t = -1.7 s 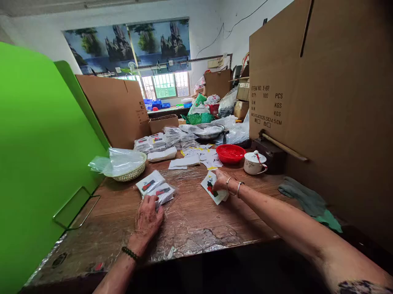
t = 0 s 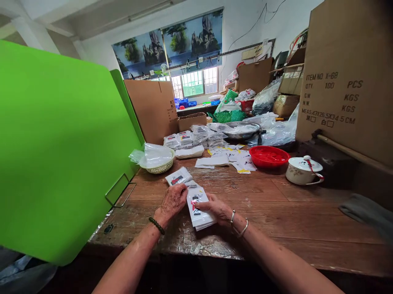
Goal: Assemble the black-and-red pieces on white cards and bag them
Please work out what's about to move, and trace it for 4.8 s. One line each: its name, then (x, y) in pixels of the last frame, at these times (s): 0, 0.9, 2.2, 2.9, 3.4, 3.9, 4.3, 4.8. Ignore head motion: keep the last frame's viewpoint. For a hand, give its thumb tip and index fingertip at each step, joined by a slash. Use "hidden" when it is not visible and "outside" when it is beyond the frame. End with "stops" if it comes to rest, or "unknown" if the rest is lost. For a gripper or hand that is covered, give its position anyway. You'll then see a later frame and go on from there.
stack of white cards with black-and-red pieces: (200, 208) (201, 207) (194, 197) (195, 193) (189, 192) (185, 197) (181, 200) (182, 201)
clear zip bag with carded pieces: (183, 183) (181, 183) (182, 185) (180, 191) (176, 194) (175, 197) stops
left hand: (185, 190)/(189, 194) (182, 192)/(186, 193) (182, 198)/(188, 197) (188, 203)/(195, 197) (188, 205)/(196, 203) (178, 203)/(181, 203) (165, 196)/(167, 194) (178, 220)/(183, 222)
right hand: (193, 205)/(192, 201) (195, 206)/(195, 200) (189, 193)/(192, 192) (190, 190)/(192, 190) (186, 195)/(189, 196) unknown

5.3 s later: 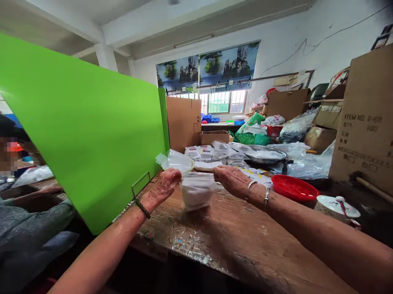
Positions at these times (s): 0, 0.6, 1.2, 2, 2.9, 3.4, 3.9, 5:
clear zip bag with carded pieces: (198, 189) (211, 204) stops
right hand: (218, 179)/(214, 182) (230, 184)/(229, 187) (220, 208)/(218, 201) (222, 207)/(223, 206) (220, 206)/(222, 205) (227, 205)/(223, 205) (219, 200)/(223, 206) (207, 189)/(212, 200)

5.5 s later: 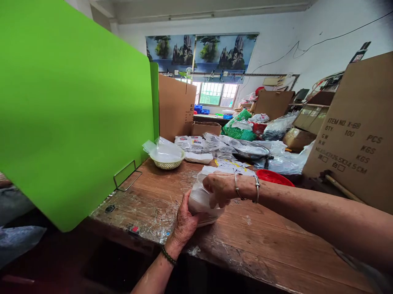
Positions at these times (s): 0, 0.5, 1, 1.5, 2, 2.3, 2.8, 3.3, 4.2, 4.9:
right hand: (219, 207)/(214, 198) (214, 202)/(217, 203) (216, 200)/(218, 203) (214, 196)/(216, 199) (211, 192)/(207, 195) (228, 196)/(228, 191) (229, 186)/(232, 188) (209, 187)/(210, 191) (213, 192)/(218, 188) (232, 187)/(235, 186)

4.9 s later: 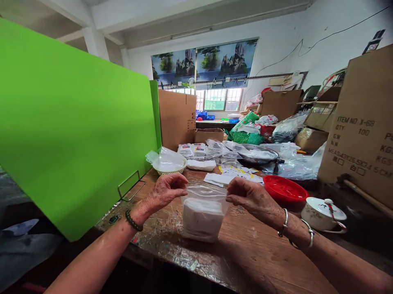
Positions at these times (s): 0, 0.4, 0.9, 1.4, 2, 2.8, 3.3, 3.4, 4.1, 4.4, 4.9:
left hand: (189, 192)/(188, 187) (187, 186)/(186, 182) (190, 183)/(189, 178) (211, 187)/(207, 191) (209, 184)/(203, 192) (211, 184)/(203, 191) (205, 186)/(201, 189) (198, 184)/(196, 188) (192, 185)/(188, 185) (194, 185)/(192, 187) (194, 184)/(192, 185)
right hand: (226, 197)/(230, 197) (228, 192)/(234, 190) (228, 189)/(231, 196) (228, 189)/(231, 196) (225, 188)/(226, 192) (223, 187)/(225, 191) (221, 185)/(223, 191) (222, 185)/(224, 191) (223, 186)/(225, 193) (222, 187)/(225, 193) (227, 187)/(229, 193)

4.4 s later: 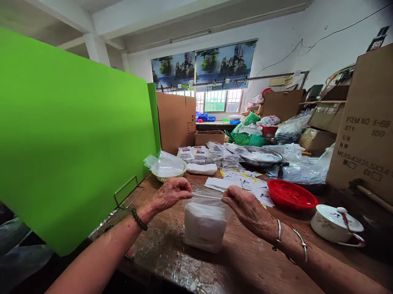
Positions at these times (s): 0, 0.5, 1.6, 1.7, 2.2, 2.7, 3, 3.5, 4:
left hand: (193, 195)/(191, 197) (194, 193)/(191, 194) (200, 192)/(199, 197) (199, 192)/(199, 197) (196, 193)/(194, 196) (191, 194)/(190, 192) (193, 192)/(186, 188) (197, 188)/(193, 192) (198, 192)/(195, 193)
right hand: (224, 196)/(227, 203) (230, 197)/(231, 204) (224, 195)/(225, 201) (223, 194)/(223, 201) (221, 193)/(221, 199) (220, 194)/(217, 198) (219, 194)/(217, 198) (214, 194)/(213, 196) (212, 192)/(213, 196)

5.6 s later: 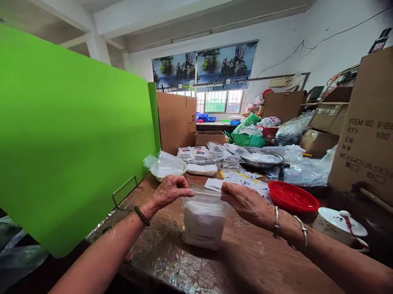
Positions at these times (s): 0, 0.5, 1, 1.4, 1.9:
clear zip bag with carded pieces: (204, 220) (208, 221) (209, 223) (209, 223) (195, 239)
left hand: (196, 193)/(187, 194) (189, 193)/(182, 191) (191, 192)/(188, 193) (197, 190)/(193, 191) (170, 238)/(164, 238)
right hand: (223, 195)/(226, 200) (234, 199)/(239, 205) (234, 200)/(239, 206) (228, 229)/(225, 210) (207, 246)/(201, 229)

